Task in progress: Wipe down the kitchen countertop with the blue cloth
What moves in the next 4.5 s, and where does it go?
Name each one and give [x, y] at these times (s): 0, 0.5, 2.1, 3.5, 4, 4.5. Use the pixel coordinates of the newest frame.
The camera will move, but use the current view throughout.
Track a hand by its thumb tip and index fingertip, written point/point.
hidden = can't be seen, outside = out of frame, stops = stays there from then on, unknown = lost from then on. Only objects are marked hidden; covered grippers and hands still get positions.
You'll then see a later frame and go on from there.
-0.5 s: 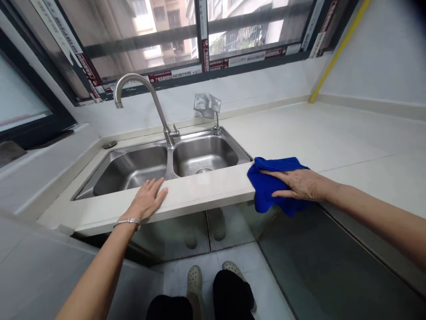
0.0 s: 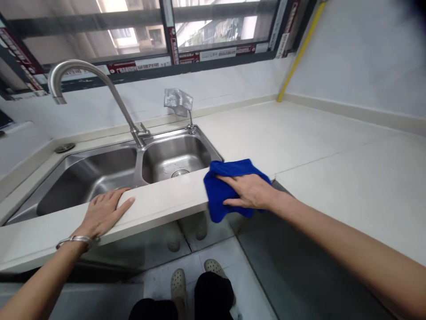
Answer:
blue cloth: [234, 188] [216, 195] [261, 178] hidden [154, 213] [220, 191]
right hand: [223, 202]/[217, 176] [205, 209]/[200, 179] [241, 163]/[251, 152] unknown

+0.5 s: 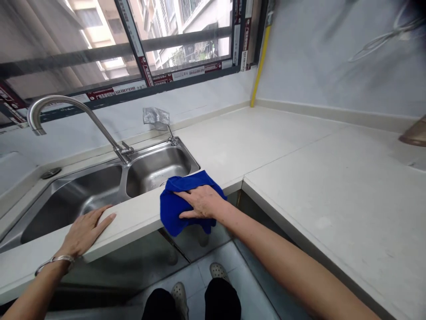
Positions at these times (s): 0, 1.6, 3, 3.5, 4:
blue cloth: [190, 203] [234, 181] hidden [134, 228] [196, 198]
right hand: [180, 217]/[175, 190] [214, 169]/[224, 158] unknown

